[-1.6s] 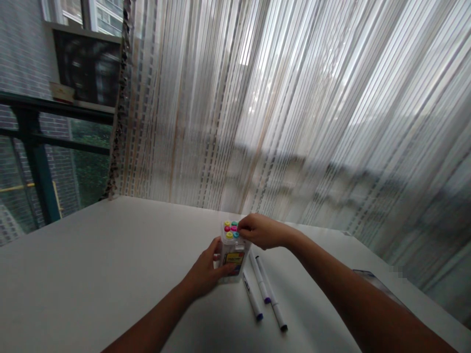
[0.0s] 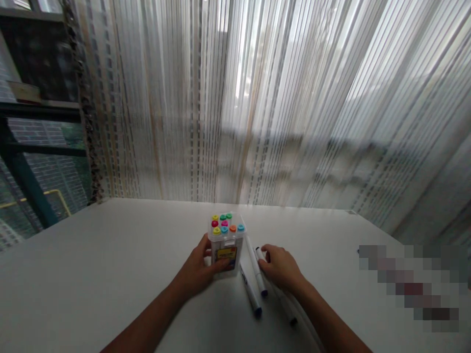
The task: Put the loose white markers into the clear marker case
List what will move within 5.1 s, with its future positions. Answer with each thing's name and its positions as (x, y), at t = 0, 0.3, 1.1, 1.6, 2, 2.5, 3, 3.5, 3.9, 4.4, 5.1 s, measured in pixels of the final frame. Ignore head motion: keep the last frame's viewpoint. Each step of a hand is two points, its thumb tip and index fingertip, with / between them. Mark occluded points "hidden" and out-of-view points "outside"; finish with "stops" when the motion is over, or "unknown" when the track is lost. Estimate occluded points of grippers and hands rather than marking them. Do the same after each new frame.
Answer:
white marker with purple ends: (256, 268) (256, 268) (254, 262) (264, 232) (273, 220) (256, 207) (263, 208) (258, 251) (251, 258) (256, 264) (252, 265)
white marker with black ends: (277, 288) (280, 292) (281, 296) (281, 296) (281, 296) (281, 296) (281, 296) (281, 296) (281, 296) (286, 306) (274, 301)
right hand: (262, 258)/(260, 251) (264, 261)/(258, 249) (255, 268)/(259, 268) (267, 240)/(269, 244) (279, 224)/(281, 227) (254, 194)/(264, 204) (274, 204)/(268, 207) (261, 252)/(258, 248) (255, 257)/(258, 261) (264, 258)/(257, 258) (254, 263)/(256, 262)

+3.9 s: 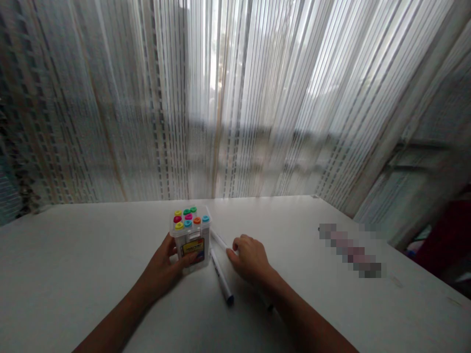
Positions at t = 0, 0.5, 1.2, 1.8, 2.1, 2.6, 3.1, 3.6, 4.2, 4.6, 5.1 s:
white marker with purple ends: (225, 249) (230, 254) (226, 256) (226, 258) (227, 261) (230, 267) (230, 267) (230, 267) (228, 258) stops
white marker with black ends: (263, 297) (253, 287) (246, 285) (255, 295) (257, 295) (255, 293) (251, 287) (253, 272) (233, 245) stops
right hand: (229, 248)/(233, 251) (237, 247)/(232, 248) (228, 254)/(230, 252) (229, 262)/(233, 263) (231, 264)/(234, 266) (238, 252)/(237, 247) (236, 252)/(237, 247) (235, 247)/(233, 241) (230, 255)/(230, 256) (232, 256)/(231, 256) (231, 256)/(234, 261)

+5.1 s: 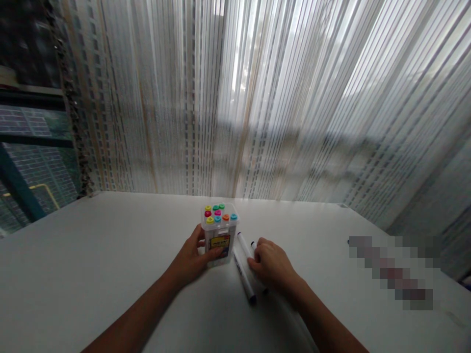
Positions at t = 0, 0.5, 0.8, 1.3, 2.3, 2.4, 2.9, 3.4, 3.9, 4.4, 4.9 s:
white marker with blue ends: (244, 277) (244, 277) (244, 277) (243, 277) (243, 261) (244, 261) (243, 257) (249, 270) stops
white marker with purple ends: (250, 259) (249, 257) (249, 257) (245, 255) (245, 253) (245, 253) (245, 251) (250, 257) (257, 265) stops
white marker with green ends: (222, 207) (222, 207) (222, 207) (222, 207) (222, 207) (222, 207) (222, 207) (222, 207) (240, 223) stops
right hand: (252, 258)/(255, 263) (252, 258)/(253, 259) (253, 258)/(253, 259) (243, 261)/(245, 261) (244, 264)/(248, 266) (244, 264)/(248, 266) (245, 262)/(248, 263) (247, 243)/(242, 227) (236, 233)/(238, 234) (236, 219)/(237, 229) (236, 224)/(238, 228)

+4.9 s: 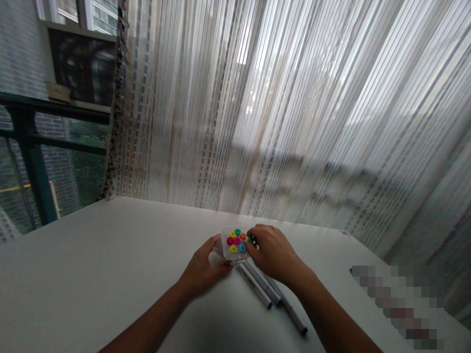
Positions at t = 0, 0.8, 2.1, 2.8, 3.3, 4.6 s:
clear plastic marker case: (232, 246) (228, 249) (228, 250) (229, 250) (223, 251) (225, 252)
white marker with black ends: (288, 306) (288, 306) (288, 306) (288, 306) (288, 306) (304, 303)
white marker with green ends: (251, 239) (260, 250) (250, 272) stops
white marker with orange ends: (243, 236) (243, 236) (236, 231) (269, 223) (257, 263) (256, 281)
right hand: (246, 240)/(247, 244) (274, 240)/(271, 249) (235, 229)/(232, 231) (287, 218)/(289, 221) (268, 270)/(264, 270) (262, 279)/(265, 290)

